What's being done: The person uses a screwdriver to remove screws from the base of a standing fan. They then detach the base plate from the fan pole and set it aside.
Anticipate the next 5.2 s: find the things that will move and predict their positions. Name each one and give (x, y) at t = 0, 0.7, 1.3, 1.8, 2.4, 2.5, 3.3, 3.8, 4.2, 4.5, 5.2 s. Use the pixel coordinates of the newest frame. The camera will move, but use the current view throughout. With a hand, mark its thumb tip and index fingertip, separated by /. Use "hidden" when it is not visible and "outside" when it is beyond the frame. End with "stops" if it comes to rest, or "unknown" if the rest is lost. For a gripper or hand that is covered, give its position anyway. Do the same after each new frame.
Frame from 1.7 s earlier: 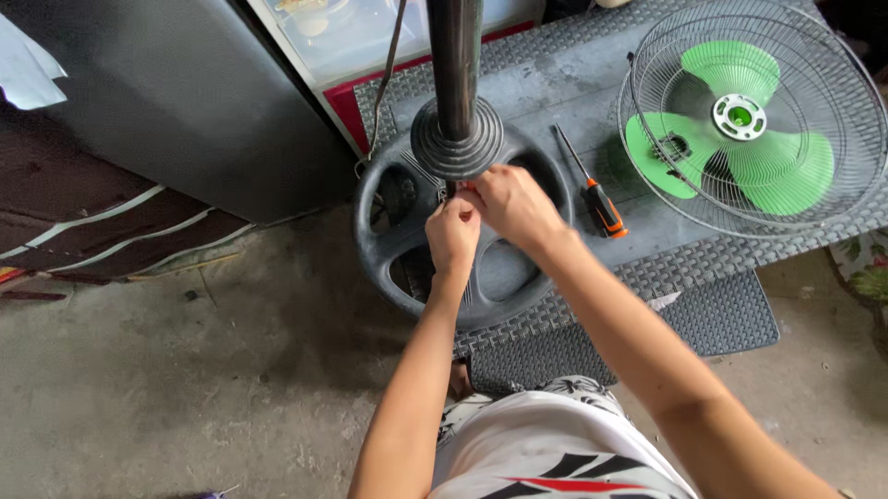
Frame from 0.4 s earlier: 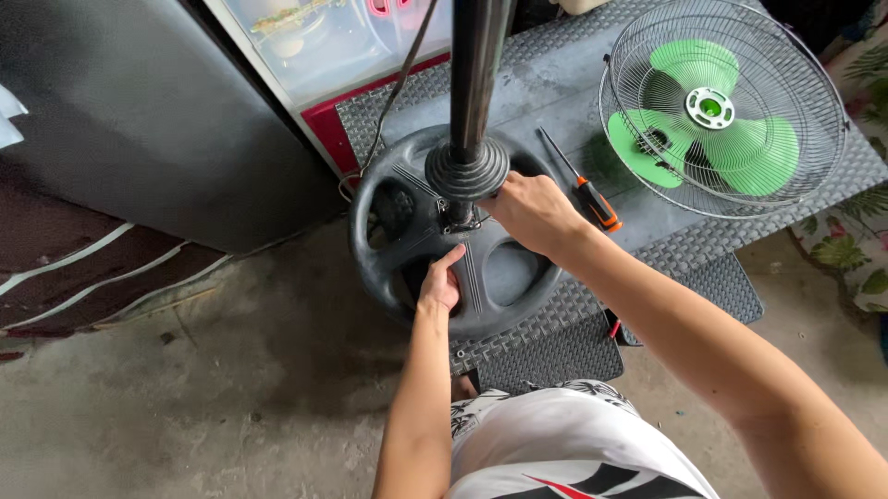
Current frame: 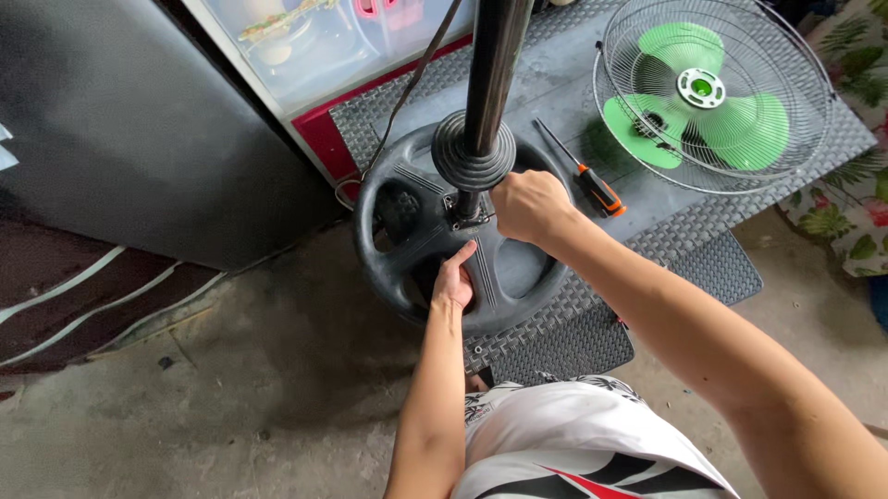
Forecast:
large orange and black screwdriver: (584, 173) (584, 173) (584, 173) (583, 169) (580, 215) (572, 230) (559, 196) (550, 187) (553, 181) (555, 204) (551, 208)
small dark screwdriver with orange end: hidden (521, 257) hidden hidden (625, 169) stops
left hand: (471, 244)/(471, 236) (470, 242)/(469, 232) (516, 261)/(483, 245) (536, 255)/(518, 231) (562, 213)/(549, 192) (553, 219)/(548, 202) (544, 202)/(528, 186) (541, 195)/(524, 182) (515, 216)/(527, 200) (505, 211)/(511, 205) (504, 208)/(513, 201)
right hand: (514, 214)/(514, 211) (529, 257)/(527, 271) (577, 200)/(584, 189) (608, 191)/(614, 169) (619, 220)/(615, 207) (601, 243)/(604, 237) (593, 202)/(565, 187) (584, 186)/(559, 174) (582, 181)/(571, 172) (576, 208)/(566, 200) (562, 219)/(568, 202)

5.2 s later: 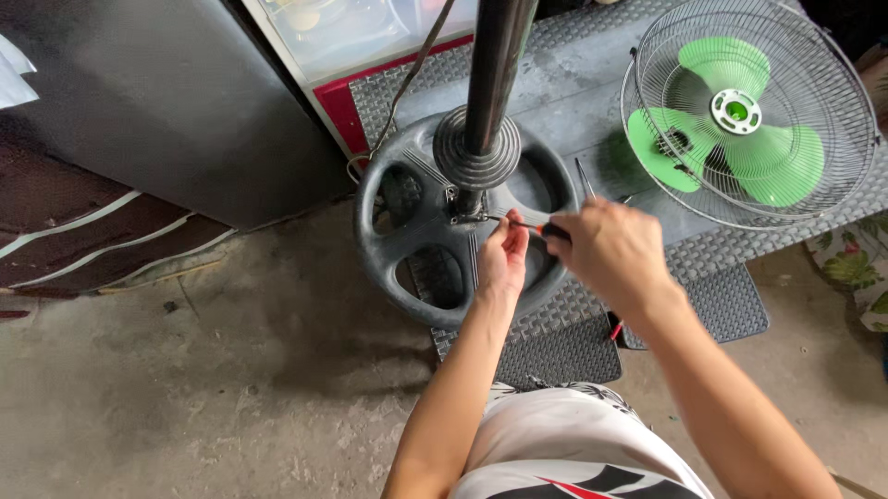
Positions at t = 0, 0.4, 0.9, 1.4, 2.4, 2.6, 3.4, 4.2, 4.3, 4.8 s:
large orange and black screwdriver: (544, 230) (541, 203) (525, 192) (527, 183) hidden hidden (528, 178) (599, 197) (576, 201) (548, 196)
left hand: (503, 219)/(512, 214) (505, 216)/(512, 209) (462, 223)/(462, 217) (504, 215)/(505, 203) (503, 215)/(497, 212) (504, 213)/(496, 209) (505, 214)/(502, 205) (460, 247)/(463, 243) stops
right hand: (549, 245)/(558, 228) (539, 185)/(564, 175) (519, 171)/(547, 160) (513, 198)/(527, 174) (511, 189)/(524, 159) (521, 194)/(510, 172) (512, 186)/(550, 164) (635, 208)/(643, 215) (597, 220)/(609, 221) (543, 215)/(557, 199)

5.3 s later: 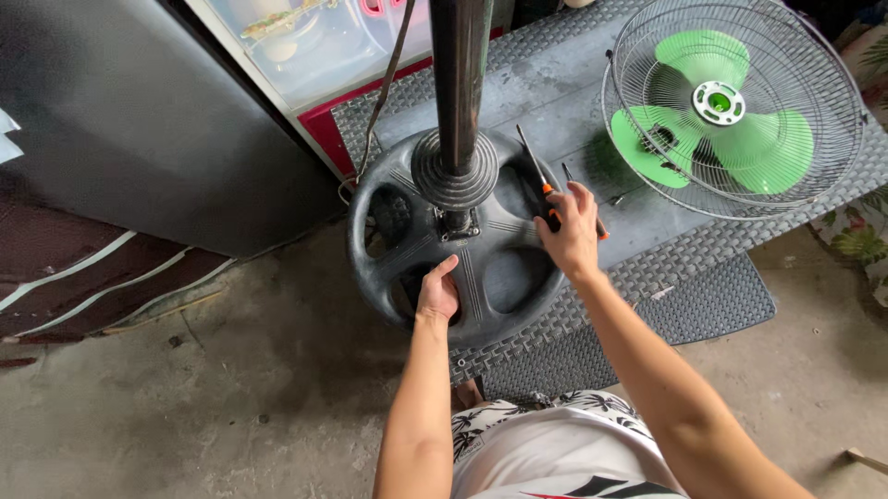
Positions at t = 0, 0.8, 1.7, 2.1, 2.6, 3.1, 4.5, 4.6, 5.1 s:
right hand: (538, 219)/(552, 197) (475, 240)/(482, 228) (473, 234)/(485, 225) (474, 235)/(483, 229) (475, 240)/(478, 227) (468, 239)/(479, 236) (472, 239)/(481, 227) (473, 240)/(476, 228) (541, 228)/(552, 194)

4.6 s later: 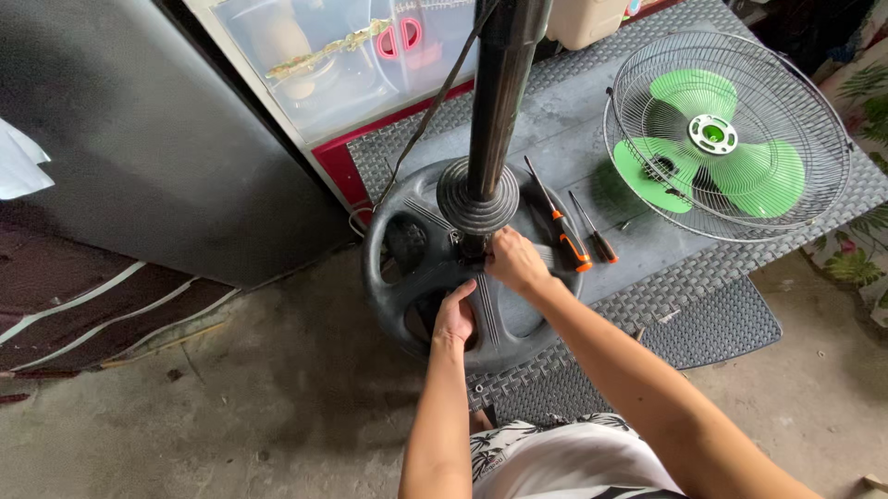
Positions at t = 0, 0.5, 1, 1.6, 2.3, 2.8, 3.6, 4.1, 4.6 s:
large orange and black screwdriver: (558, 218) (555, 218) (584, 224) (535, 227) (534, 229) (528, 228) (521, 225) (531, 230) (541, 223)
right hand: (491, 258)/(494, 246) (557, 245)/(567, 212) (595, 224)/(617, 195) (542, 224)/(581, 194) (534, 217)/(578, 203) (511, 220)/(554, 193) (506, 234)/(532, 194) (522, 244)/(553, 197) (524, 237)/(547, 194)

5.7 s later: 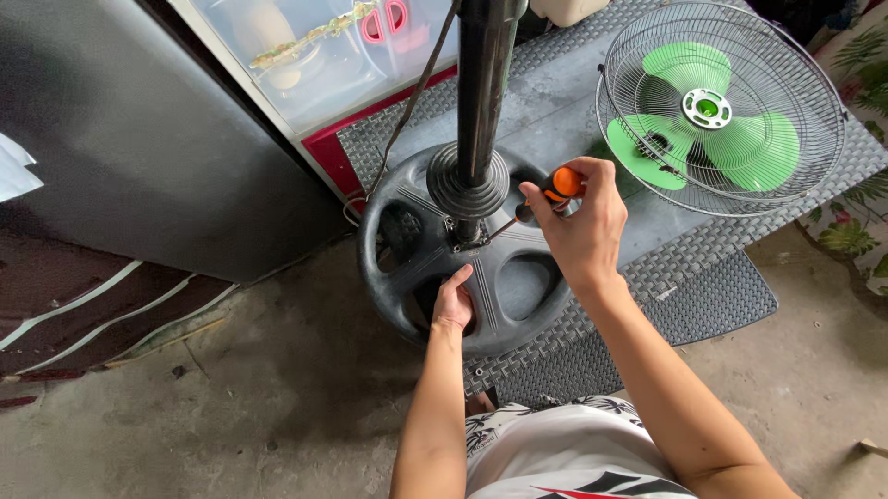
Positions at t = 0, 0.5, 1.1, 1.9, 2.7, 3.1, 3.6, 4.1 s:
large orange and black screwdriver: (534, 207) (516, 202) (527, 198) (548, 229) (555, 206) stops
right hand: (524, 186)/(574, 164) (499, 197)/(544, 169) (531, 204)/(548, 176) (562, 255)/(569, 237) (486, 239)/(494, 238) stops

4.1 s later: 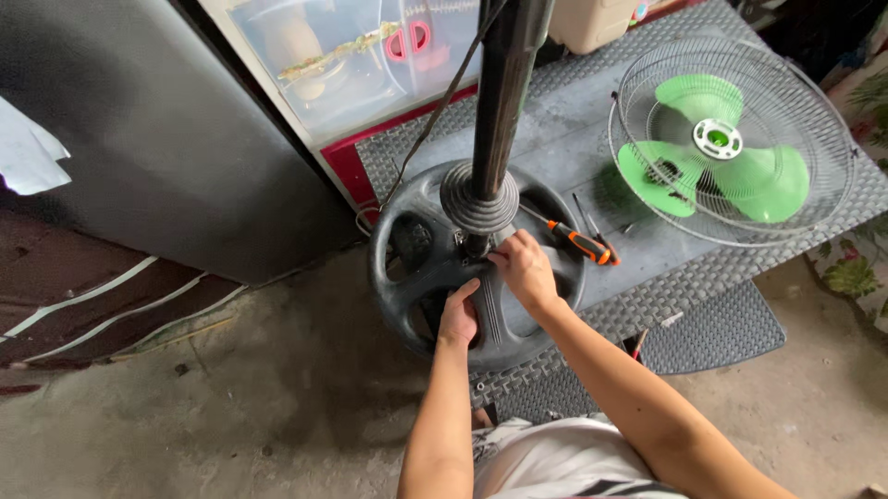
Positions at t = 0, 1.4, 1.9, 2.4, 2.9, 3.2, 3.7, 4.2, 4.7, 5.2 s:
left hand: (475, 282)/(477, 272) (520, 280)/(470, 250) stops

